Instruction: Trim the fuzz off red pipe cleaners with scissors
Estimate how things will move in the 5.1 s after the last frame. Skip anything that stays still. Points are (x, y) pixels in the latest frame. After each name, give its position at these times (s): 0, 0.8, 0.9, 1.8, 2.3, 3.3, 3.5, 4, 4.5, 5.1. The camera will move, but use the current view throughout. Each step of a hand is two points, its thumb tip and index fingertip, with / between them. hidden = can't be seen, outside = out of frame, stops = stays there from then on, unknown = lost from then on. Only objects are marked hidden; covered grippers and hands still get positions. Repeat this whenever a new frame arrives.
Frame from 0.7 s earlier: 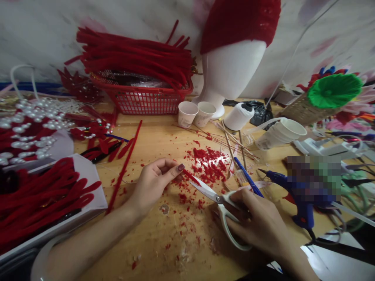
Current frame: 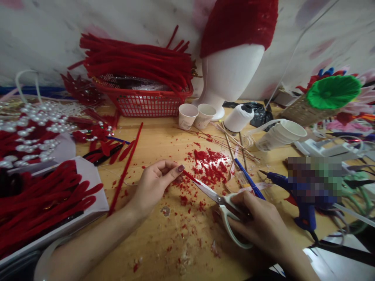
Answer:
scissors with pale green handles: (220, 200) (233, 199) (230, 200) (221, 200) (220, 199) (218, 200) (217, 198) (218, 198) (218, 197) (228, 198)
right hand: (227, 210)/(235, 211) (237, 213)/(246, 208) (235, 213)/(245, 211) (228, 212)/(234, 209) (230, 209)/(236, 209) (227, 210)/(231, 207) (225, 209)/(231, 208) (228, 208)/(233, 207) (230, 207)/(236, 211) (233, 210)/(240, 207)

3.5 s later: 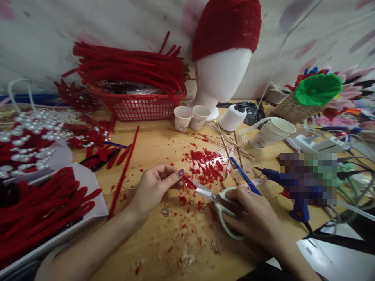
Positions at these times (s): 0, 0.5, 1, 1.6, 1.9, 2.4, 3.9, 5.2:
scissors with pale green handles: (215, 197) (216, 196) (216, 195) (225, 195) (229, 196) (238, 201) (215, 196) (215, 195)
left hand: (185, 172)/(180, 175) (182, 172)/(180, 176) (182, 171)/(180, 176) (181, 170)/(178, 176) (184, 172)/(182, 172) (184, 176)/(180, 164) (184, 173)/(176, 166) (183, 174)/(180, 166)
right hand: (223, 207)/(229, 205) (225, 205)/(230, 204) (227, 204)/(233, 207) (230, 206)/(237, 203) (234, 207)/(241, 205) (244, 217)/(248, 208) (225, 204)/(232, 206) (223, 201)/(231, 204)

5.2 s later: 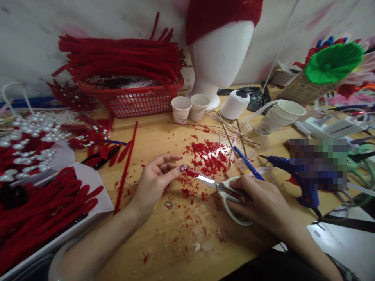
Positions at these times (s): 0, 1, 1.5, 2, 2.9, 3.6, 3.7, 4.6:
scissors with pale green handles: (218, 186) (278, 196) (251, 198) (255, 179) (295, 151) hidden hidden (277, 144)
partly trimmed red pipe cleaner: (193, 173) (201, 187) (214, 195) (221, 165) (238, 126) (231, 140) (223, 134) (212, 151)
left hand: (184, 167)/(180, 159) (182, 170)/(174, 161) (187, 176)/(162, 159) (188, 148)/(177, 139) (180, 130)/(163, 111) (228, 149)/(203, 145) (207, 136)/(192, 130) (196, 139)/(181, 138)
right hand: (227, 192)/(235, 195) (282, 226)/(269, 201) (239, 226)/(253, 192) (242, 202)/(254, 176) (275, 172)/(288, 150) unknown

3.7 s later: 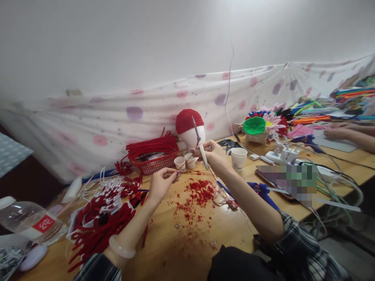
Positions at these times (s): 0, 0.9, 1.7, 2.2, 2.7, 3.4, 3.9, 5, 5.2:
scissors with pale green handles: (200, 144) (206, 172) (209, 202) (209, 204) (207, 206) stops
partly trimmed red pipe cleaner: (186, 172) (187, 180) (179, 192) (181, 194) (182, 195) stops
left hand: (180, 173)/(176, 172) (181, 177)/(175, 177) (177, 187)/(178, 191) (181, 193)/(181, 194) stops
right hand: (192, 151)/(203, 148) (197, 179)/(209, 174) (212, 209)/(218, 205) (214, 207)/(215, 204) (212, 210)/(215, 207) (213, 209)/(215, 207) (213, 210)/(216, 209) (213, 212)/(218, 210) (213, 212)/(218, 210)

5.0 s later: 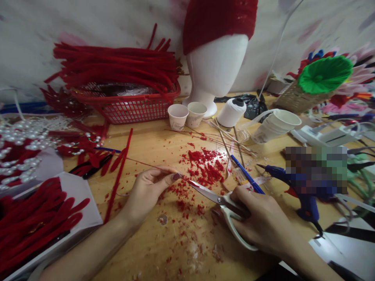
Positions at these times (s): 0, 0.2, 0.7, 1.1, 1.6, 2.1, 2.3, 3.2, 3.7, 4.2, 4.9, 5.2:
scissors with pale green handles: (220, 200) (221, 202) (225, 199) (224, 202) (222, 202) (222, 203) (220, 202) (250, 205) (253, 217) (230, 201) (225, 202) (225, 204)
partly trimmed red pipe cleaner: (182, 176) (184, 179) (184, 178) (185, 180) (184, 182) (184, 181) (184, 181) (177, 170) (179, 172) (181, 180) (181, 177) (181, 177)
left hand: (179, 175)/(177, 175) (180, 175)/(178, 174) (180, 174)/(178, 174) (183, 179)/(183, 181) (183, 179)/(183, 180) (182, 179)/(181, 178) (182, 179)/(181, 177) (173, 168)/(169, 166) (174, 170)/(168, 167) (178, 171)/(181, 177) (181, 170)/(175, 177) (180, 169)/(174, 177)
right hand: (225, 208)/(239, 212) (226, 209)/(242, 214) (227, 210)/(241, 210) (228, 210)/(241, 212) (228, 209)/(241, 214) (228, 210)/(242, 215) (229, 210)/(242, 215) (255, 196)/(246, 242) (244, 200)/(255, 257) (234, 220)/(250, 218) (229, 215)/(244, 215) (230, 218)/(242, 214)

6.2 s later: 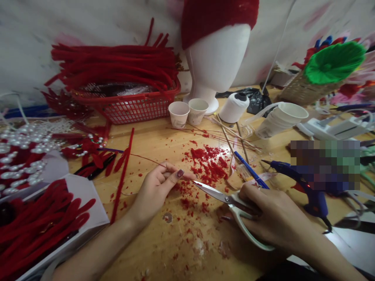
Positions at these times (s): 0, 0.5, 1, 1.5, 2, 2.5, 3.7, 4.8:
left hand: (183, 169)/(178, 175) (186, 172)/(179, 176) (188, 171)/(182, 176) (187, 172)/(182, 177) (187, 172)/(179, 176) (186, 170)/(181, 177) (188, 177)/(186, 177) (189, 177)/(188, 178)
right hand: (231, 209)/(246, 209) (234, 209)/(247, 206) (237, 207)/(247, 203) (233, 204)/(242, 203) (231, 205)/(243, 205) (233, 200)/(243, 201) (228, 204)/(241, 202) (228, 201)/(239, 202)

